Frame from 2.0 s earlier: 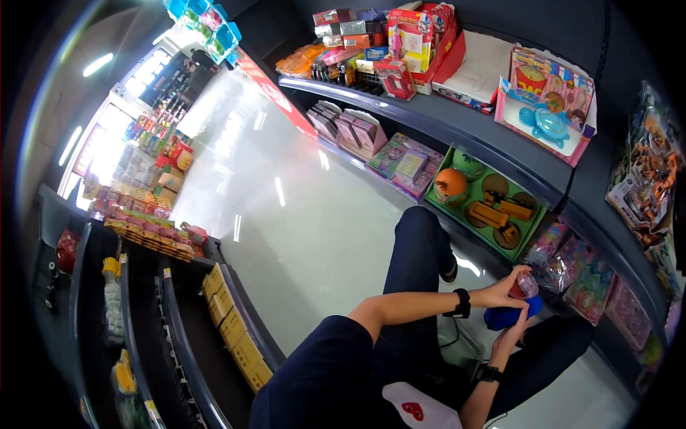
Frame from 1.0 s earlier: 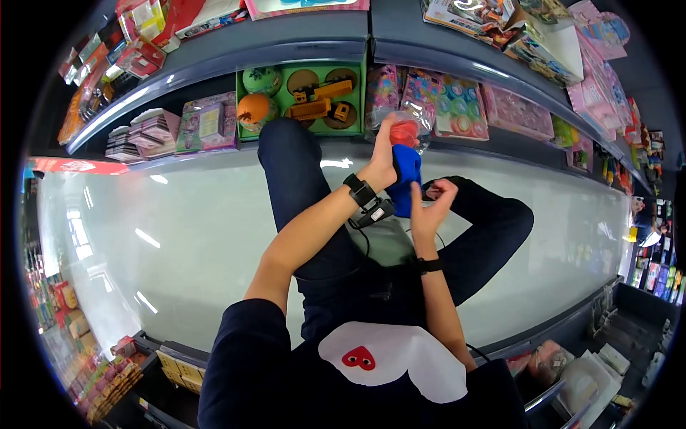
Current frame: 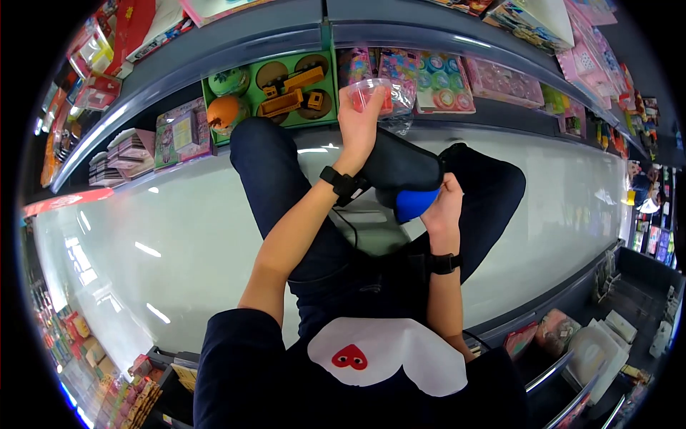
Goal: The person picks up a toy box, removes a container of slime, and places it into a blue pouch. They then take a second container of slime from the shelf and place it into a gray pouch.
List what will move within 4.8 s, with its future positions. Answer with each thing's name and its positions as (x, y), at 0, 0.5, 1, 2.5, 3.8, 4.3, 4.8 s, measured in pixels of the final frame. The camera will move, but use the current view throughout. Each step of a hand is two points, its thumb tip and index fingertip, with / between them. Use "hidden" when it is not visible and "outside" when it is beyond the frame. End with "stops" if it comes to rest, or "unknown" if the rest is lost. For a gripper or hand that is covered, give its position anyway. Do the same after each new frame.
blue and gray cloth: (405, 175) (440, 181) (430, 172) (437, 169) (423, 187) (386, 159) (419, 159)
clear tub of red slime: (370, 98) (415, 150) (422, 152) hidden hidden (471, 158) (427, 152)
left hand: (382, 90)/(364, 85) (420, 161)/(418, 125) (436, 191)/(424, 131) (442, 183)/(435, 148) (426, 202)/(436, 163) (400, 171)/(410, 150) (413, 158)/(422, 144)
right hand: (441, 172)/(430, 167) (465, 172)/(458, 157) (430, 174)/(446, 148) (439, 177)/(440, 156) (437, 176)/(420, 168) (487, 155)/(475, 142) (432, 145)/(428, 151)

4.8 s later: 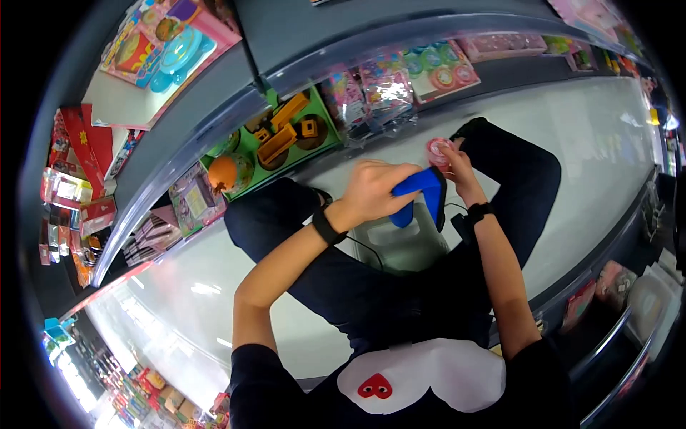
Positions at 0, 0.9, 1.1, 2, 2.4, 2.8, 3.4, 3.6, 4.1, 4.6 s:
blue and gray cloth: (422, 191) (342, 206) (343, 190) (398, 184) (438, 166) (436, 188) (469, 173) (453, 171) (398, 162) (373, 156)
clear tub of red slime: (439, 152) (305, 146) (305, 139) stops
clear tub of red slime: (443, 78) hidden hidden hidden (448, 92) hidden hidden hidden (430, 164) (405, 148)
left hand: (416, 191)/(421, 174) (399, 225)/(405, 222) (404, 219)/(405, 212) (412, 213)/(412, 200) (431, 170)/(432, 154) (434, 169)/(426, 146) (471, 164)/(460, 131) (457, 184)/(452, 141) (385, 136)/(389, 136) (366, 138)/(380, 123)
right hand: (441, 144)/(440, 150) (303, 141)/(310, 133) (306, 133)/(311, 126) (441, 75)/(447, 71) (435, 105)/(454, 88) (433, 167)/(413, 165) (445, 141)/(418, 131) (416, 151)/(391, 151) (420, 179)/(417, 171) (389, 167)/(417, 126)

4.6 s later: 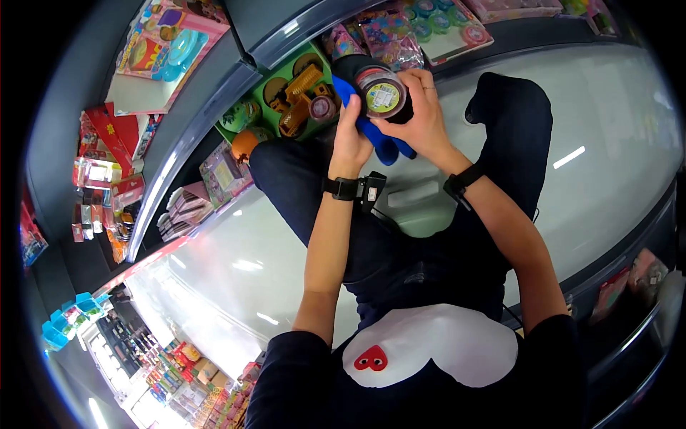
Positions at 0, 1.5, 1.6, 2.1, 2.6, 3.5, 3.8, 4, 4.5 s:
blue and gray cloth: (362, 109) (374, 103) (380, 98) (367, 114) (378, 164) (406, 142) (385, 136) (370, 145) (322, 123)
clear tub of red slime: (382, 95) (399, 103) (401, 98) (402, 118) (402, 138) (403, 148) (403, 152) (403, 155) (345, 102)
left hand: (350, 92)/(368, 78) (388, 102)/(374, 90) (390, 105)/(377, 91) (408, 100)/(400, 76) (376, 129)/(366, 124) (367, 130)/(385, 104) (395, 144)/(379, 116) (367, 132)/(367, 118) (302, 101)/(321, 96)
right hand: (377, 118)/(399, 75) (394, 117)/(406, 82) (394, 116)/(408, 81) (395, 121)/(388, 114) (391, 147)/(382, 135) (427, 138)/(391, 135) (400, 133)/(391, 122) (382, 145)/(380, 137) (324, 111)/(351, 123)

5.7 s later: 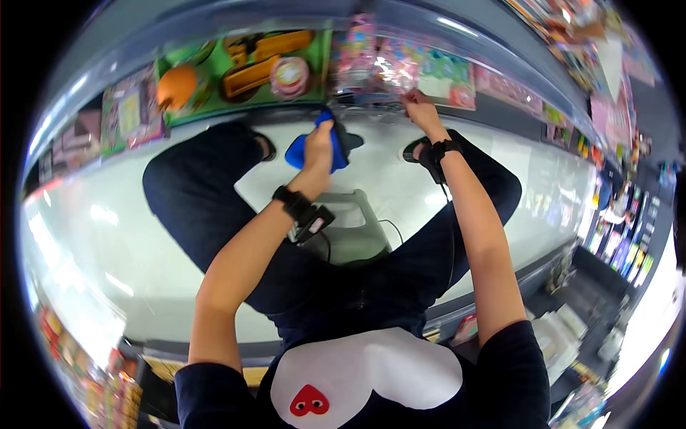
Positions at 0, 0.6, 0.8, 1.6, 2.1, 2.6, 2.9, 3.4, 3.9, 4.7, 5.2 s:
blue and gray cloth: (327, 147) (353, 178) (351, 172) (382, 184) (382, 152) (408, 183) (423, 205) (402, 199) (409, 207) (393, 195) (311, 162)
clear tub of pink-red slime: hidden (477, 97) (480, 97) (474, 106) (465, 206) (439, 239) (455, 278) (489, 245) (506, 221) (458, 223) (313, 143)
left hand: (329, 121)/(342, 131) (351, 154)/(349, 160) (351, 148)/(348, 155) (364, 197)/(379, 184) (365, 163)/(361, 143) (409, 206)/(399, 194) (390, 221)/(402, 208) (390, 217)/(411, 203) (426, 210)/(435, 198) (396, 169)/(415, 165) (303, 116)/(320, 113)
right hand: (400, 96)/(405, 97) (466, 100)/(475, 92) (466, 96)/(471, 88) (461, 94)/(476, 90) (459, 198)/(457, 173) (460, 215)/(424, 210) (486, 242)/(452, 246) (513, 206)/(487, 187) (502, 192)/(487, 170) (419, 198)/(452, 171) (316, 151)/(322, 105)

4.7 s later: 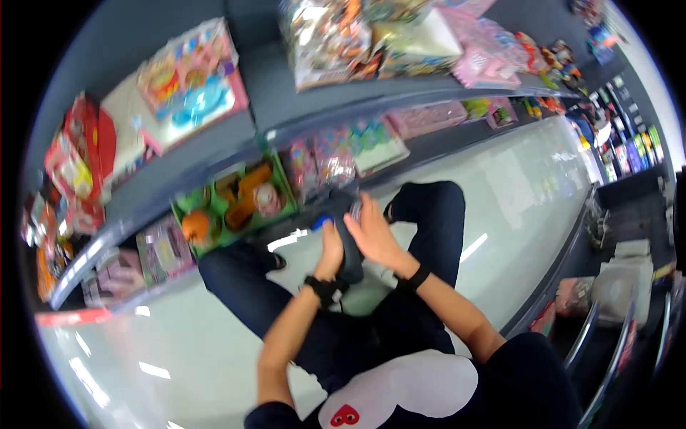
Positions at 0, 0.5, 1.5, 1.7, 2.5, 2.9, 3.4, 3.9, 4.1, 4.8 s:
blue and gray cloth: (341, 231) (296, 242) (312, 235) (310, 229) (332, 251) stops
clear tub of pink-red slime: (357, 211) (284, 213) (251, 172) stops
left hand: (332, 213)/(345, 206) (278, 216)/(288, 210) (303, 216)/(316, 220) (332, 242)/(329, 242) (519, 260)/(512, 251) (526, 264)/(521, 255) (529, 262)/(524, 254) stops
right hand: (347, 219)/(364, 194) (286, 226)/(278, 199) (293, 194)/(302, 178) (327, 215)/(314, 220) (340, 227)/(327, 232) (336, 233)/(326, 236) stops

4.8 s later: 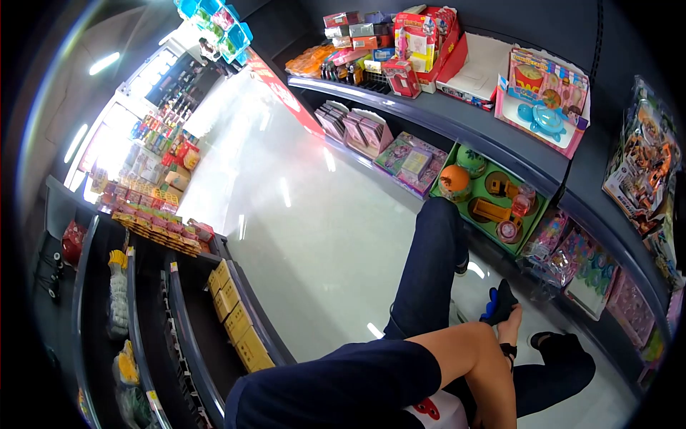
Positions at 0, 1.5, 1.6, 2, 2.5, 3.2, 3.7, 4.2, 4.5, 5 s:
blue and gray cloth: (498, 304) (530, 285) (530, 292) (534, 283) (520, 281) (532, 272) (545, 282) (536, 296) (520, 283) (528, 278)
clear tub of blue slime: hidden hidden hidden (591, 271) (591, 271) (589, 284) (588, 292) (544, 304) (541, 291) (556, 291)
left hand: outside (567, 305)/(571, 302) (532, 258)/(537, 260) (516, 283)/(525, 277) (515, 258)/(531, 268) (533, 261)/(538, 270) (543, 261)/(552, 272) (538, 280)/(546, 291) (524, 267)/(534, 276) (531, 278)/(536, 274)
right hand: (514, 303)/(508, 296) (536, 303)/(532, 294) (542, 303)/(544, 297) (541, 293)/(545, 289) (572, 276)/(571, 272) (574, 275)/(581, 276) (577, 297)/(601, 287) (548, 300)/(557, 299) (531, 290)/(552, 281) (536, 291)/(564, 280)

